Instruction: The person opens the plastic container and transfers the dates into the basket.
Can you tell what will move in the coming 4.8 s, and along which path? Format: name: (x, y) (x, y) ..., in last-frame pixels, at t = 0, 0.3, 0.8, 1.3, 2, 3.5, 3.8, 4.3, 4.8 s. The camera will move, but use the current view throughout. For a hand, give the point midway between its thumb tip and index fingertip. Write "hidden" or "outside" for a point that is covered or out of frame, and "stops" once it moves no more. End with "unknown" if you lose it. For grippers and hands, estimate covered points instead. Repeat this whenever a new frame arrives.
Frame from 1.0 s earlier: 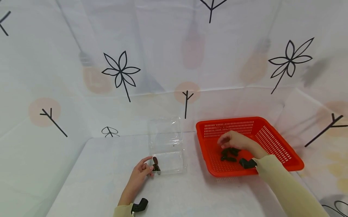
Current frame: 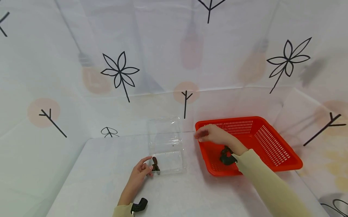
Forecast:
right hand: (202, 140) (192, 142) (179, 147) (169, 154) (163, 162) (161, 165) (160, 166) (162, 163) (163, 155)

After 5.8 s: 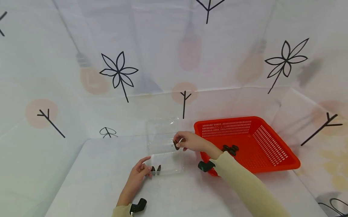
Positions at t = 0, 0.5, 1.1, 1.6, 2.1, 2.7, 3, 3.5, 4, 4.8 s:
dark brown date: (176, 145) (195, 138) (221, 136) (232, 138) (239, 143) (240, 147) stops
right hand: (180, 145) (199, 138) (226, 135) (237, 137) (244, 143) (246, 145) (245, 145) (244, 143) (236, 134) (211, 132)

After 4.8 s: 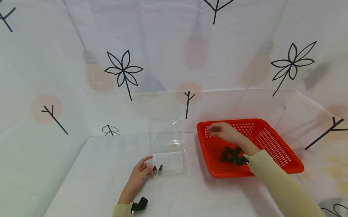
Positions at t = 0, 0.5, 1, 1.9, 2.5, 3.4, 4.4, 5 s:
dark brown date: (160, 169) (160, 169) (160, 169) (160, 169) (160, 169) (161, 168) (172, 153) (204, 140)
right hand: (214, 133) (195, 136) (181, 142) (169, 160) (167, 165) (167, 169) (178, 153) (211, 141)

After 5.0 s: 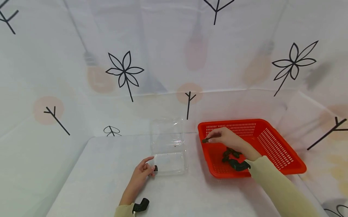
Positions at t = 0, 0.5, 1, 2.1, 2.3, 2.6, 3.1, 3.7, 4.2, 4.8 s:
dark brown date: (206, 140) (225, 142) (233, 142) (236, 144) stops
right hand: (212, 141) (232, 142) (240, 142) (242, 144) (241, 143) (240, 140) (237, 137) (227, 135) (208, 140) (184, 149)

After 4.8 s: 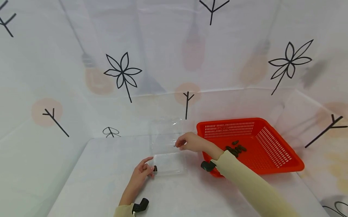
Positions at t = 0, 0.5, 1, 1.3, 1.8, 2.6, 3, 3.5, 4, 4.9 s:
dark brown date: (155, 169) (155, 169) (155, 169) (155, 169) (157, 169) (160, 168) (163, 166) (175, 157) (193, 144) (219, 142)
right hand: (183, 149) (171, 157) (164, 164) (162, 167) (162, 168) (165, 169) (168, 166) (180, 157) (199, 144) (224, 141)

